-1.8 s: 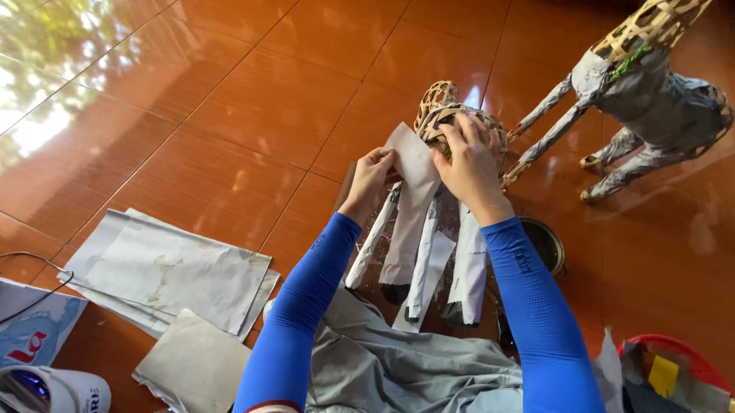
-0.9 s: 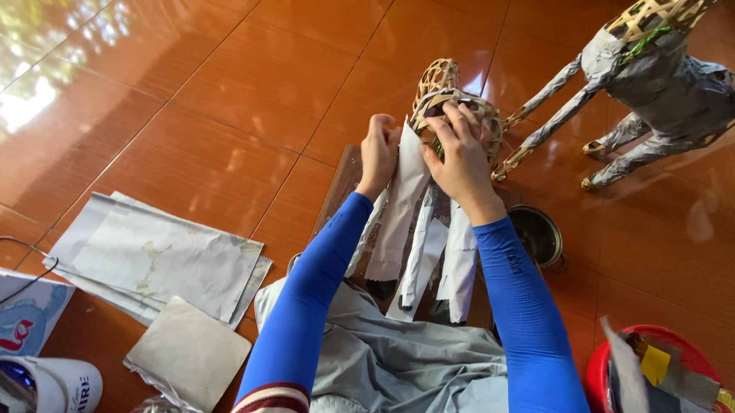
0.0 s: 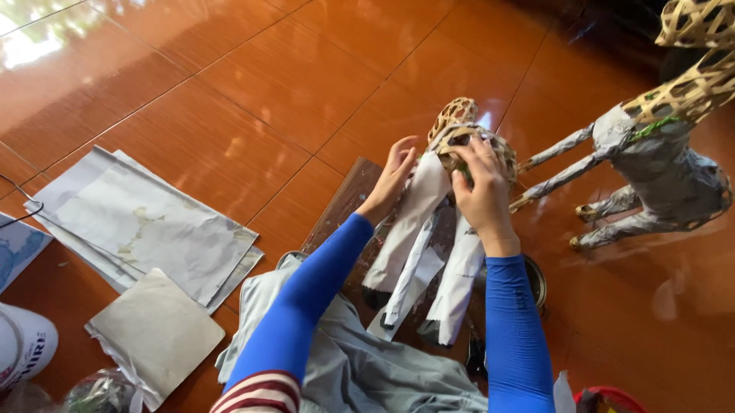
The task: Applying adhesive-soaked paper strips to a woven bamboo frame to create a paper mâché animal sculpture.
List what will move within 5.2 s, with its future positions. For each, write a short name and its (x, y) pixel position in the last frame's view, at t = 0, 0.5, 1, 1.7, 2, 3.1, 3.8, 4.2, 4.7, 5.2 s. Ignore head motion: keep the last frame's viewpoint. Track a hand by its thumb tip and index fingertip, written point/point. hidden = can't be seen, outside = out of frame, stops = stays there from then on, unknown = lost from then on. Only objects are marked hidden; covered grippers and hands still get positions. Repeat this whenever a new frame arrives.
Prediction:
woven bamboo animal frame with white paper legs: (450, 201) (463, 177) (461, 192) (462, 179) (485, 212) stops
white paper strip: (419, 285) (419, 285) (419, 285) (419, 285) (419, 285) hidden (422, 341) (444, 331) (438, 330) (426, 320)
glue brush stick: hidden (565, 298) (565, 298) (565, 298) (565, 298) (565, 298) (565, 298) (565, 298) (547, 297) (540, 321)
left hand: (415, 153)/(419, 144) (391, 253)/(395, 226) (376, 261)/(385, 240) (420, 155)/(401, 118) (422, 384)/(430, 379) (411, 327)/(418, 308) (406, 325)/(410, 306) (403, 333)/(408, 345) (396, 342)/(398, 343) (375, 330)/(381, 333)
right hand: (455, 176)/(456, 150) (460, 300)/(474, 282) (452, 310)/(456, 266) (458, 291)/(461, 256) (481, 337)/(487, 327) (412, 315)/(412, 317) (419, 332)/(430, 323) (420, 357)/(416, 349) (507, 314)/(508, 313) (490, 388)/(486, 372)

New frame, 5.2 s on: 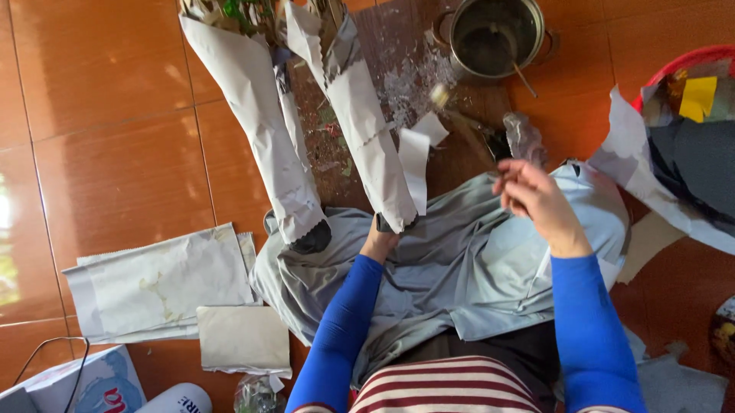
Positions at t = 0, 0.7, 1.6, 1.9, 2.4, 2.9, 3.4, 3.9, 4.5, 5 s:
woven bamboo animal frame with white paper legs: (301, 80) (301, 80) (301, 80) (301, 80) (301, 80) (301, 80) (301, 80) (301, 80) (256, 83) (303, 104)
white paper strip: (415, 163) (421, 157) (415, 154) (411, 138) (413, 135) (405, 145) (407, 156) (423, 164) (548, 203) (418, 164)
glue brush stick: (469, 135) (434, 111) (437, 195) (438, 228) (446, 246) (447, 164) (438, 121) (499, 50) (515, 73) (515, 73)
left hand: (390, 197)/(399, 192) (416, 216)/(419, 211) (410, 206)/(416, 201) (391, 194)/(408, 190) (394, 192)/(410, 187) (391, 192)/(405, 187) (390, 197)/(407, 195) (411, 190)/(415, 184) (339, 153)/(387, 136) (338, 218)/(383, 217)
right hand: (508, 185)/(498, 169) (451, 146)/(444, 128) (467, 227)/(455, 207) (472, 265)/(464, 247) (475, 287)/(468, 268) (477, 208)/(469, 186) (451, 165)/(448, 136) (530, 55)/(506, 52) (545, 152)/(541, 130) (436, 106)/(424, 79)

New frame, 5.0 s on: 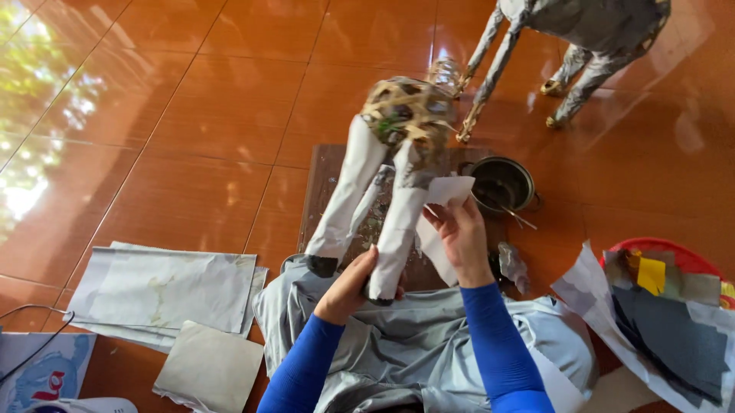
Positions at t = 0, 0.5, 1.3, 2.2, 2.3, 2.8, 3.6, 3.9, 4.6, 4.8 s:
woven bamboo animal frame with white paper legs: (390, 161) (372, 161) (388, 147) (389, 142) (378, 147) (376, 146) (370, 139) (347, 152) (352, 160) (359, 156)
white paper strip: (442, 206) (439, 191) (390, 153) (387, 148) (380, 152) (405, 145) (393, 138) (380, 134) (385, 154) (392, 163)
left hand: (372, 247)/(400, 262) (365, 177)/(395, 180) (376, 152)/(383, 134) (383, 166)/(379, 144) (375, 152)/(382, 168) (396, 173)/(415, 136) (416, 173)/(412, 148) (402, 156)/(378, 127) (423, 194)/(413, 163) (405, 202)/(372, 175)
right hand: (452, 200)/(448, 185) (462, 200)/(454, 186) (409, 150)/(401, 145) (401, 140)/(390, 130) (427, 150)/(419, 144) (422, 152)/(416, 153) (389, 159)/(387, 157) (374, 154)/(368, 143) (384, 160)/(392, 136) (422, 145)/(412, 141)

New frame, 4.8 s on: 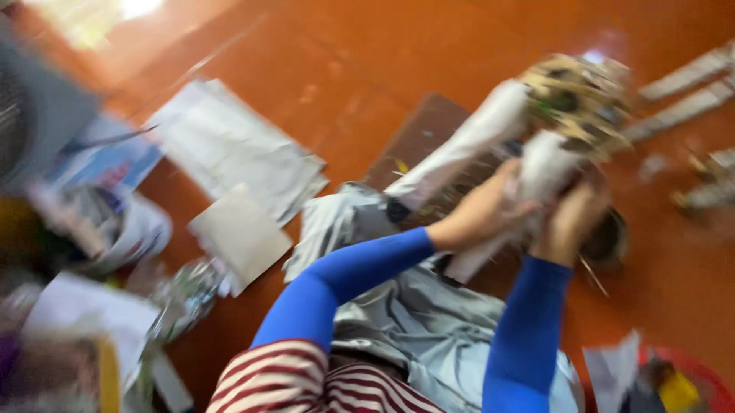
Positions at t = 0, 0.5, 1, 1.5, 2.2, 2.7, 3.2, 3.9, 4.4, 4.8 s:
woven bamboo animal frame with white paper legs: (534, 132) (541, 129) (556, 124) (544, 134) (524, 193) stops
white paper strip: (549, 161) (553, 144) (570, 139) hidden hidden hidden hidden hidden hidden hidden
long folded white paper strip: outside outside outside outside outside (516, 389) (474, 380) (417, 330) (407, 360) outside
left hand: (536, 207)/(521, 158) (544, 218)/(515, 159) (526, 221)/(519, 153) (444, 198)/(451, 165) (417, 276)/(422, 280) (455, 364)/(477, 352) (454, 295)/(457, 301) (389, 212)/(389, 213) (393, 259)/(408, 241) (449, 365)/(448, 358)
right hand: (594, 163)/(584, 152) (532, 132)/(637, 105) (604, 142)/(653, 143) (486, 257)/(528, 219) (512, 403)/(533, 387) (512, 397)/(532, 379) outside/(509, 412) outside (463, 380)/(464, 374) (459, 361)/(464, 359)

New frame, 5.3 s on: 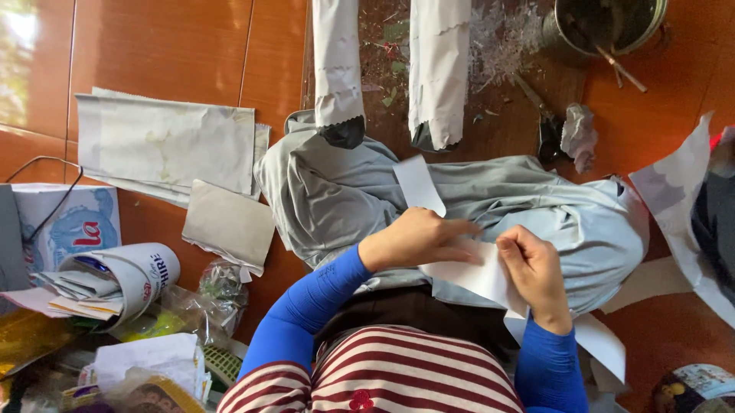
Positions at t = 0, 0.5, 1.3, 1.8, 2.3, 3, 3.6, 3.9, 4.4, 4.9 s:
glue brush stick: (618, 67) (618, 67) (618, 67) (618, 67) (626, 47) (618, 49) (471, 66) (466, 111) (460, 106) (477, 197)
long folded white paper strip: (517, 301) (604, 348) stops
torn white paper strip: hidden (551, 272) (451, 213) (499, 115) (445, 120) (439, 111) (435, 110) (431, 95) (434, 102) (443, 123)
torn white paper strip: hidden (432, 234) (487, 158) (467, 185) (496, 116) (496, 116) (511, 74) (496, 82) (492, 92) (489, 109)
left hand: (471, 261)/(477, 224) (451, 218)/(455, 218) (473, 183)/(475, 164) (452, 178)/(452, 158) (441, 179)/(438, 166) (433, 158)/(429, 165) (425, 165)/(428, 169) (428, 160)/(429, 161) (426, 166)/(428, 168) (423, 157)/(441, 159)
right hand: (497, 240)/(498, 249) (439, 264)/(444, 257) (496, 208)/(494, 218) (543, 53)/(539, 67) (615, 92)/(619, 79) (602, 101)/(602, 86) (465, 108)/(462, 95) (471, 156)/(467, 137) (471, 157)/(469, 133) (502, 243)/(494, 222)

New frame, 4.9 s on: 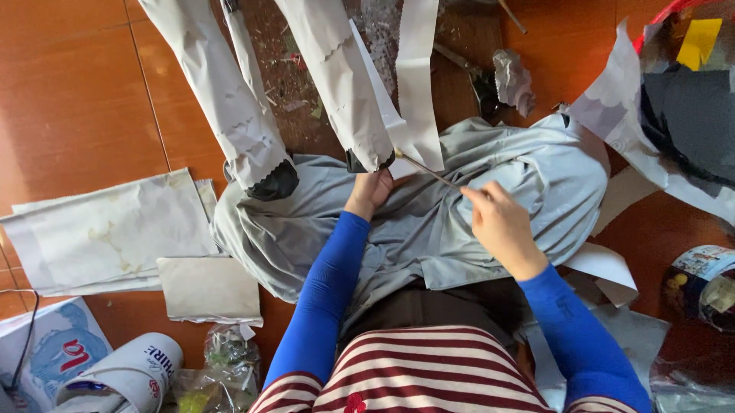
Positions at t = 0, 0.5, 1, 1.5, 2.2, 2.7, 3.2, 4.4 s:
woven bamboo animal frame with white paper legs: (276, 63) (276, 63) (276, 63) (276, 63) (281, 53) (249, 12) (290, 20) (301, 54)
glue brush stick: (432, 172) (441, 200) (508, 16) (533, 69) stops
torn white paper strip: (385, 109) (413, 134) (410, 160) (526, 83) (408, 32) outside outside outside
torn white paper strip: (416, 83) (425, 82) (425, 115) (419, 164) stops
left hand: (378, 149)/(396, 144) (376, 142)/(396, 135) (404, 163)/(399, 164) (432, 118)/(451, 102) (308, 168)/(348, 164) (345, 72)/(316, 54) (299, 23)/(328, 44) (331, 3)/(317, 1)
right hand: (478, 204)/(462, 188) (490, 233)/(477, 215) (533, 71)/(545, 28) (563, 103)/(559, 85) (415, 28)/(405, 13) (490, 2)/outside outside outside/(387, 3)

